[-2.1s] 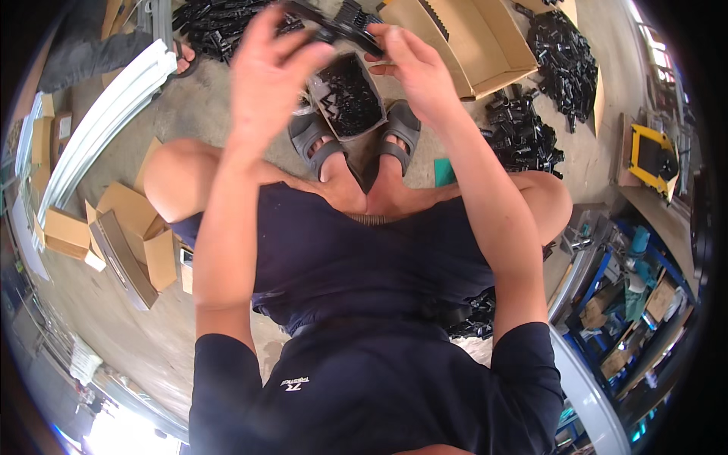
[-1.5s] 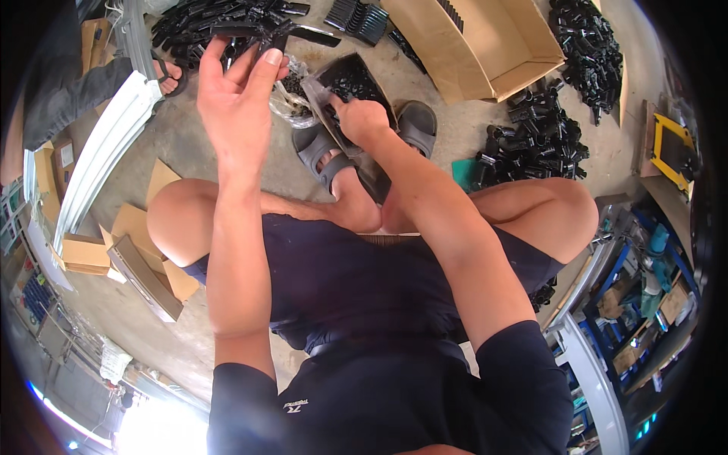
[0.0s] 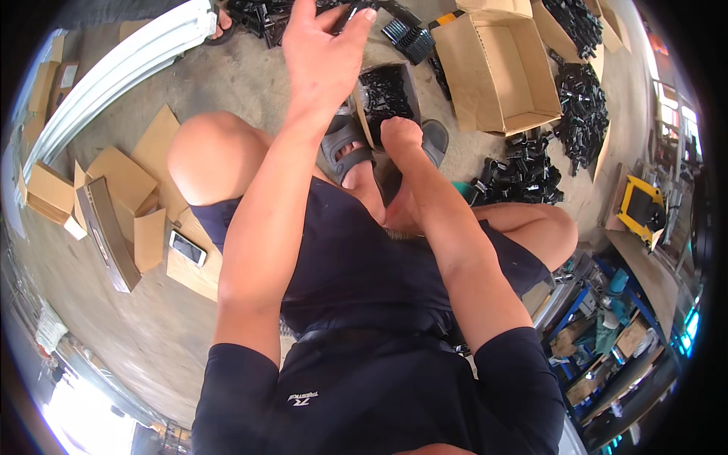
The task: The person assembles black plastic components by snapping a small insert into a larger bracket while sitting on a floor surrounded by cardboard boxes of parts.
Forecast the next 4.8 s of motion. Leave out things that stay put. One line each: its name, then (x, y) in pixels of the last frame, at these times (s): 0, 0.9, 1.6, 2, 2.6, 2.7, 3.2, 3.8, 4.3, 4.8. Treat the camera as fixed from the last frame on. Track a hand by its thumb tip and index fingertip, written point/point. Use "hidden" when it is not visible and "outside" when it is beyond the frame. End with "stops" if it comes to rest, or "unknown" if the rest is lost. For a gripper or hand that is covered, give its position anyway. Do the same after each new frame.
black pipe-joint bracket: (350, 14) hidden (448, 65) (456, 73) (463, 65) (462, 66) (470, 69) (403, 25) (370, 13) (383, 5)
small black insert: hidden hidden (506, 98) (485, 77) hidden hidden hidden hidden hidden hidden
left hand: (372, 13)/outside outside (443, 86)/(444, 20) (442, 95)/(450, 27) (451, 92)/(453, 17) (451, 93)/(454, 18) (449, 100)/(459, 24) (408, 35)/(394, 22) (363, 15)/(356, 8) (357, 11)/(361, 8)
right hand: (390, 131)/(391, 134) (445, 126)/(433, 114) (503, 102)/(500, 88) (501, 94)/(500, 79) (474, 74)/(464, 65) (472, 74)/(463, 66) (469, 80)/(459, 64) (465, 84)/(465, 80) (390, 123)/(395, 121) (422, 21)/outside

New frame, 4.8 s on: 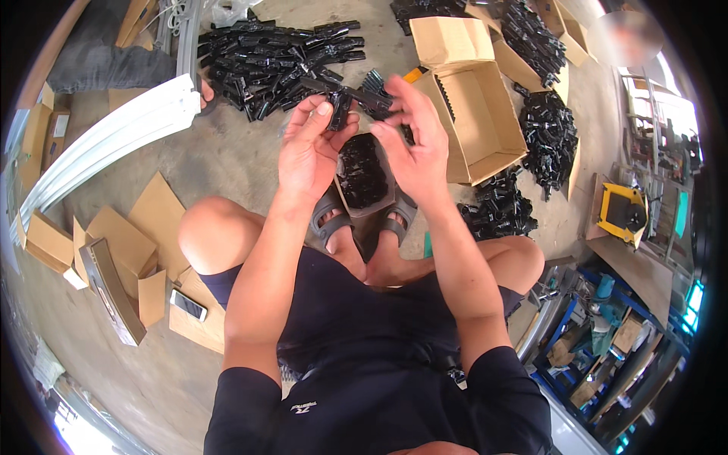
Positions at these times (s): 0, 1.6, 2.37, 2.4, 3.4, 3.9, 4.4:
black pipe-joint bracket: (344, 100) (357, 115) (278, 105) (279, 104) (346, 121) (448, 182) (468, 186)
small black bolt: hidden hidden hidden hidden (401, 151) (469, 190) (475, 190)
left hand: (322, 107)/(326, 101) (336, 119)/(342, 111) (265, 109)/(266, 102) (265, 112)/(265, 106) (328, 126)/(330, 121) (438, 192)/(427, 175) (457, 206)/(444, 188)
right hand: (379, 115)/(387, 89) (387, 132)/(386, 116) (305, 171)/(309, 167) (301, 172)/(305, 167) (409, 160)/(409, 150) (473, 198)/(474, 186) (473, 199)/(474, 188)

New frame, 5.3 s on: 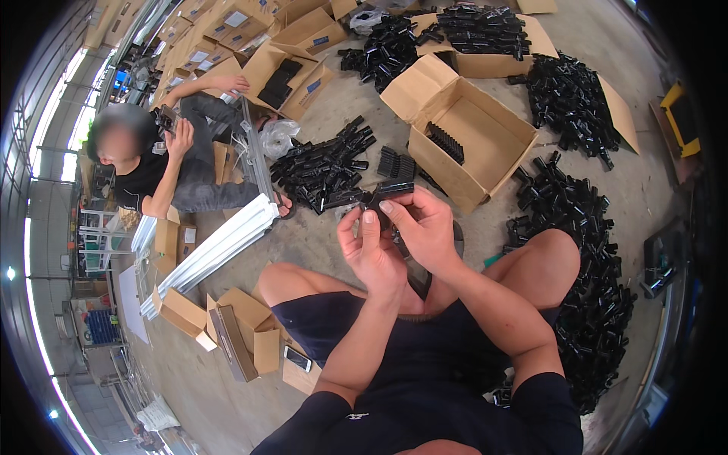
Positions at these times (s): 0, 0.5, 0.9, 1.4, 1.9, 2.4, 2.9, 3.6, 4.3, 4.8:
black pipe-joint bracket: (373, 198) (378, 196) (367, 199) (373, 199) (377, 200) (370, 203) (367, 247) (364, 210) (360, 207) (370, 211)
black bracket half: (430, 180) (430, 180) (430, 180) (430, 180) (430, 180) (430, 180) (430, 180) (430, 180) (431, 196) (410, 183)
left hand: (368, 216)/(358, 210) (370, 214)/(362, 207) (362, 215)/(354, 207) (364, 215)/(357, 208) (372, 216)/(364, 208) (360, 216)/(357, 212) (359, 248)/(369, 238) (348, 207)/(359, 196) (351, 202)/(361, 194) (361, 206)/(372, 197)
right hand: (387, 205)/(384, 199) (391, 203)/(388, 200) (384, 210)/(381, 200) (383, 207)/(383, 203) (388, 210)/(388, 202) (399, 207)/(395, 190) (371, 250)/(369, 230) (434, 197)/(441, 195) (435, 206)/(445, 196) (409, 197)/(413, 184)

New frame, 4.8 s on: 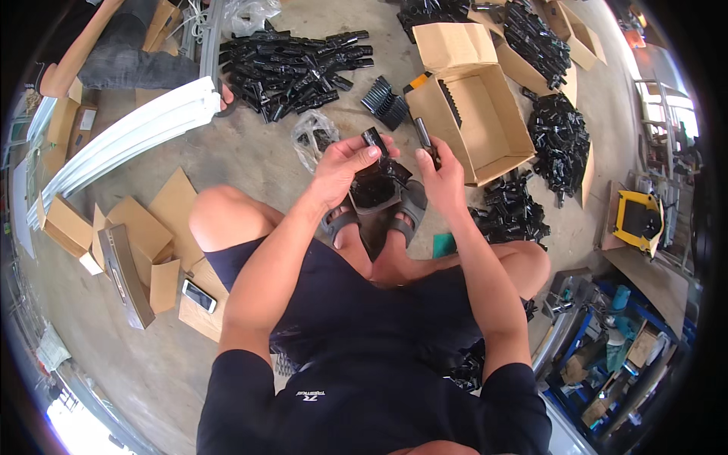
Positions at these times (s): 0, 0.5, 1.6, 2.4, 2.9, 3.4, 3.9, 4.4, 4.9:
black pipe-joint bracket: (384, 159) (385, 176) (377, 292) (389, 296) (415, 244) (422, 238) (418, 242) (417, 240) (402, 201)
black bracket half: (427, 142) (398, 191) (413, 286) (401, 294) (420, 241) (426, 232) (421, 239) (419, 237) (404, 196)
left hand: (378, 149)/(390, 141) (383, 183)/(393, 164) (398, 246)/(409, 259) (398, 263)/(416, 280) (419, 260)/(424, 223) (410, 245)/(415, 225) (412, 255)/(422, 229) (416, 257)/(426, 229) (399, 210)/(407, 193)
right hand: (419, 156)/(424, 143) (387, 206)/(397, 169) (443, 271)/(439, 269) (429, 278)/(425, 275) (441, 239)/(442, 236) (430, 239)/(440, 209) (413, 257)/(432, 219) (419, 251)/(433, 219) (415, 199)/(414, 173)

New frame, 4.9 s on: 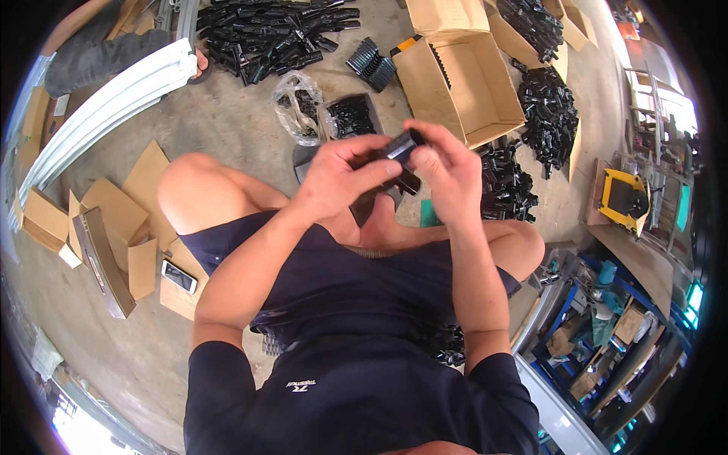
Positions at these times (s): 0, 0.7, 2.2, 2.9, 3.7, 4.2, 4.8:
black pipe-joint bracket: (396, 156) (322, 103) (346, 115) (357, 86) (286, 40) (319, 50) (337, 60)
black bracket half: (398, 150) (325, 100) (349, 111) (363, 78) (287, 34) (322, 43) (341, 53)
left hand: (393, 165)/(400, 148) (322, 114)/(313, 90) (345, 130)/(340, 101) (361, 110)/(347, 74) (275, 18)/(279, 20) (309, 31)/(313, 32) (325, 41)/(329, 43)
right hand: (411, 153)/(408, 126) (351, 143)/(352, 143) (378, 118)/(381, 84) (372, 82)/(368, 54) (289, 134)/(287, 130) (280, 127)/(283, 108) (274, 128)/(274, 118)

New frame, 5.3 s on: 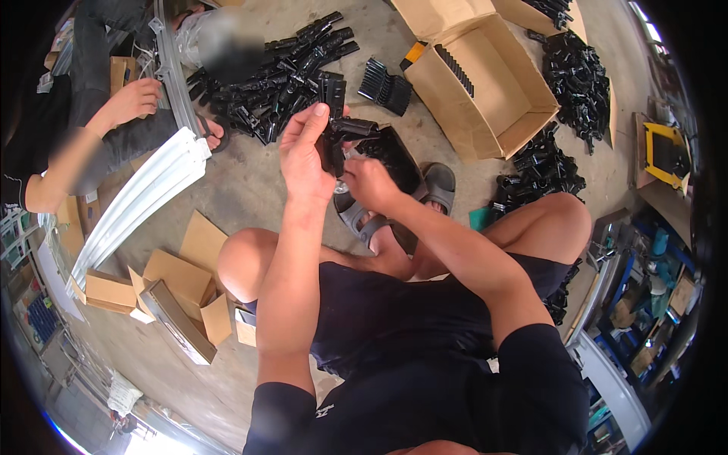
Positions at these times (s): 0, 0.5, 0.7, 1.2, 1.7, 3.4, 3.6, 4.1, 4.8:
black pipe-joint bracket: (334, 123) (383, 170) (404, 194) (435, 202) (452, 208) (675, 172) (655, 182) (524, 166) (496, 182)
black bracket half: (337, 115) (388, 163) (407, 186) (440, 194) (457, 200) hidden (657, 183) (531, 162) (502, 178)
small black bolt: hidden (413, 155) (420, 181) (449, 194) hidden hidden hidden hidden hidden
left hand: (319, 108)/(322, 105) (372, 153)/(373, 149) (394, 185)/(388, 176) (426, 206)/(421, 191) (447, 214)/(438, 197) (662, 188)/(659, 163) (652, 187)/(649, 157) (528, 177)/(520, 152) (485, 210)/(477, 189)
right hand: (345, 174)/(342, 172) (424, 156)/(421, 144) (426, 185)/(429, 172) (452, 203)/(455, 184) (470, 207)/(468, 194) (642, 166)/(640, 141) (633, 166)/(632, 145) (529, 175)/(518, 170) (500, 205)/(496, 196)

